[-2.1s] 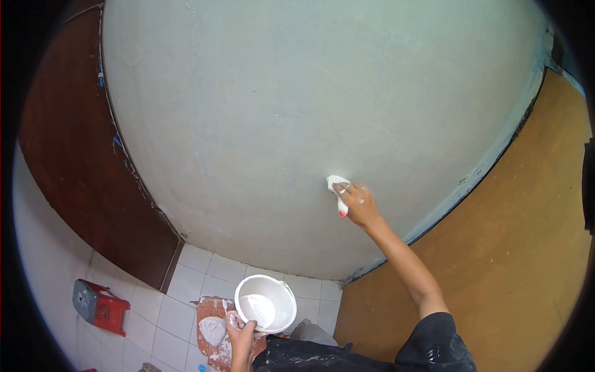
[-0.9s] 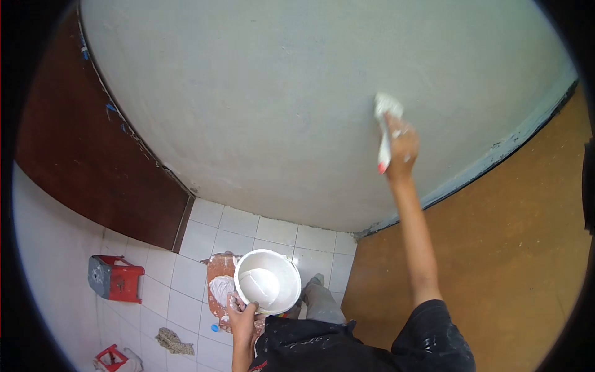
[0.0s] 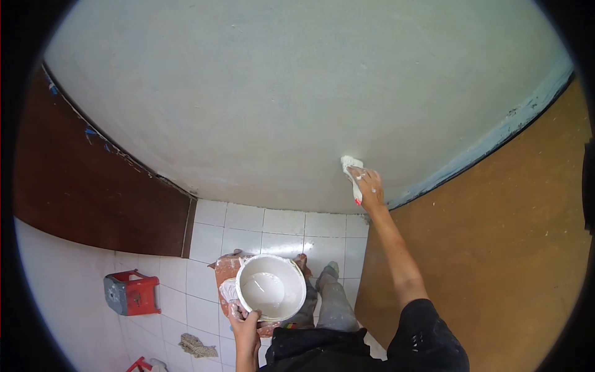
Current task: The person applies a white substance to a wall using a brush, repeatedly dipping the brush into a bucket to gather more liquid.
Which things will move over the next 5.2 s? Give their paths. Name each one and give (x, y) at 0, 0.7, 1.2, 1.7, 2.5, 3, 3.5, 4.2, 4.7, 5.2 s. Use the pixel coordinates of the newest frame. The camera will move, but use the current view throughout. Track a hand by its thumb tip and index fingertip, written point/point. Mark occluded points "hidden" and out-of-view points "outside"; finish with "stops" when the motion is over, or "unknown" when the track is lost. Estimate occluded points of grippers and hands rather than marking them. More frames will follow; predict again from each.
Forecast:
white paintbrush with red tip: (355, 179) (355, 156) outside hidden hidden hidden outside hidden (302, 24) hidden
paint bucket with white interior: (271, 287) (272, 285) (271, 273) (273, 268) (278, 270) (284, 263) (279, 264) (271, 269) (270, 269) (263, 278)
left hand: (257, 312)/(246, 301) (259, 311)/(244, 297) (256, 294)/(241, 282) (258, 289)/(244, 278) (263, 290)/(244, 276) (266, 285)/(248, 275) (260, 289)/(246, 275) (258, 289)/(249, 278) (257, 288)/(247, 282) (251, 298)/(237, 286)
right hand: (357, 179)/(350, 166) (357, 157)/(348, 141) (467, 0)/outside unknown

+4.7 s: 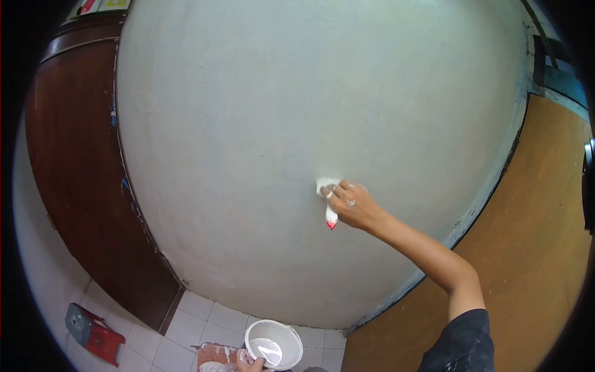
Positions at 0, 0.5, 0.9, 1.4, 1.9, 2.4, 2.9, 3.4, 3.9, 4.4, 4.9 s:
white paintbrush with red tip: (330, 200) (341, 123) (330, 121) (291, 246) (329, 305) (363, 356) outside outside outside outside outside
paint bucket with white interior: (273, 345) (269, 348) (265, 352) (262, 354) (278, 347) (319, 355) outside outside outside outside outside
left hand: (261, 357)/(251, 352) (257, 361)/(244, 352) (254, 365)/(244, 357) (253, 369)/(241, 363) (265, 363)/(253, 357) outside/(291, 370) outside outside outside outside unknown
right hand: (334, 201)/(326, 191) (349, 121)/(343, 110) (331, 126)/(329, 113) (295, 246)/(290, 237) (326, 299)/(326, 293) (359, 351)/(360, 343) outside outside outside outside outside

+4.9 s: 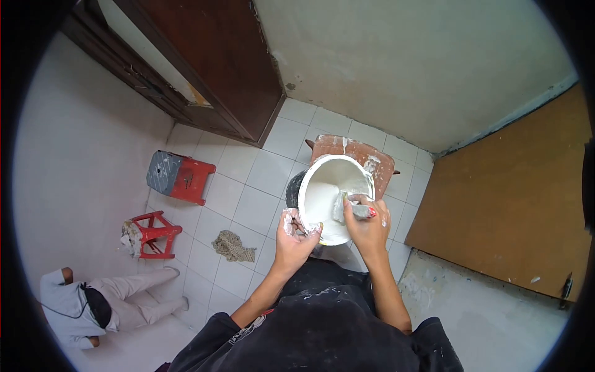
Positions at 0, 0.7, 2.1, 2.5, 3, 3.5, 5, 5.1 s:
white paintbrush with red tip: (353, 210) (318, 174) (269, 85) (307, 42) outside outside outside outside
paint bucket with white interior: (333, 200) (290, 171) (233, 83) (252, 46) (244, 25) (243, 21) (249, 32) (250, 34)
left hand: (321, 227)/(303, 218) (277, 201)/(264, 190) (228, 96)/(215, 97) (247, 56)/(235, 59) (238, 32)/(228, 37) (235, 27)/(226, 30) (239, 40)/(232, 38) (240, 40)/(233, 39)
right hand: (348, 206)/(354, 201) (311, 169)/(318, 165) (259, 82)/(267, 81) (300, 38)/(306, 40) outside outside outside outside

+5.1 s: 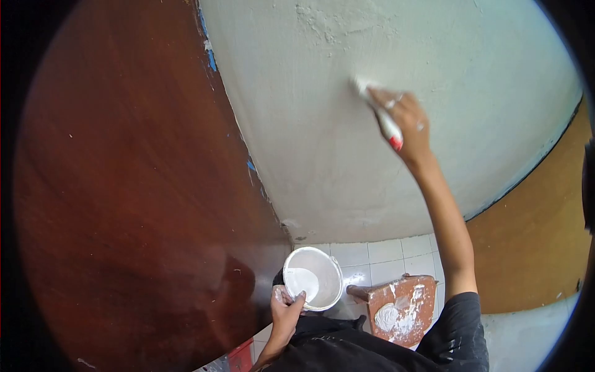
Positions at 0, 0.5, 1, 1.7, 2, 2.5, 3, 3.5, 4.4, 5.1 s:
white paintbrush with red tip: (379, 110) (342, 195) (339, 184) (330, 183) (324, 215) (323, 192) (317, 201) (317, 206) (308, 124) (284, 88)
paint bucket with white interior: (311, 279) (311, 281) (309, 283) (308, 299) (311, 310) (308, 317) (301, 316) (305, 314) (302, 307) (306, 291)
left hand: (304, 294)/(291, 293) (301, 296)/(291, 293) (300, 297)/(287, 297) (299, 316)/(291, 311) (301, 325)/(295, 323) (296, 331)/(289, 330) (290, 331)/(282, 331) (293, 328)/(287, 327) (290, 320)/(281, 320) (295, 304)/(286, 298)
right hand: (382, 110)/(372, 90) (346, 195)/(337, 186) (343, 184)/(333, 172) (333, 182)/(324, 171) (326, 215)/(319, 207) (323, 190)/(317, 180) (319, 199)/(312, 190) (320, 206)/(312, 197) (309, 130)/(298, 113) (288, 97)/(275, 81)

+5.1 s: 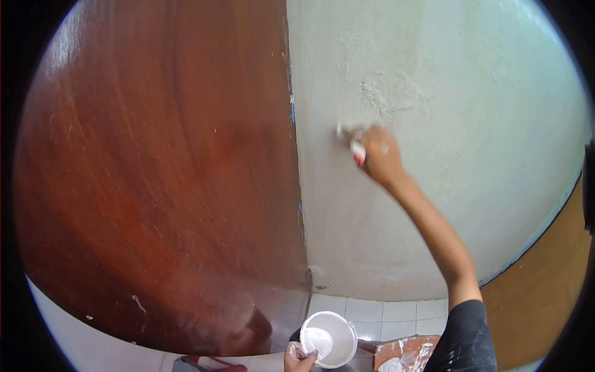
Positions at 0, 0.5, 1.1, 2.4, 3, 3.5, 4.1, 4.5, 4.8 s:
white paintbrush with red tip: (353, 142) (331, 218) (336, 141) (341, 17) (315, 19) (327, 215) (366, 316) (336, 316) (349, 316)
paint bucket with white interior: (327, 339) (331, 338) (324, 327) (330, 326) (328, 325) (323, 326) (329, 314) stops
left hand: (314, 350)/(306, 344) (318, 352)/(311, 346) (309, 338)/(301, 333) (313, 335)/(307, 328) (314, 333)/(306, 327) (310, 338)/(298, 335) (319, 337)/(304, 331) stops
right hand: (355, 152)/(347, 134) (336, 219)/(325, 209) (339, 140)/(326, 126) (347, 22)/(333, 8) (326, 22)/(309, 10) (326, 219)/(324, 208) (356, 317)/(359, 308) (327, 317)/(336, 309) (340, 318)/(347, 312)

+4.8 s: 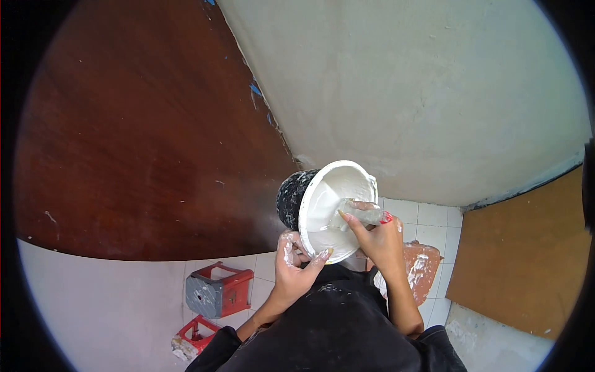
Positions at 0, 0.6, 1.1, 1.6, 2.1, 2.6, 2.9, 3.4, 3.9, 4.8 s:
white paintbrush with red tip: (360, 214) (383, 219) (415, 209) (553, 77) (471, 93) (478, 32) (436, 60) (422, 22) hidden (431, 14)
paint bucket with white interior: (332, 210) (338, 219) (344, 228) (364, 229) (372, 228) (366, 224) (362, 225) (360, 227) stops
left hand: (326, 251)/(306, 241) (329, 250)/(316, 238) (334, 247)/(317, 246) (345, 248)/(329, 242) (356, 246)/(333, 245) (350, 243)/(327, 243) (350, 244)/(326, 242) (347, 246)/(324, 244) (348, 246)/(326, 245) (346, 249)/(326, 251)
right hand: (349, 217)/(357, 208) (376, 217)/(378, 210) (417, 203)/(418, 199) unknown

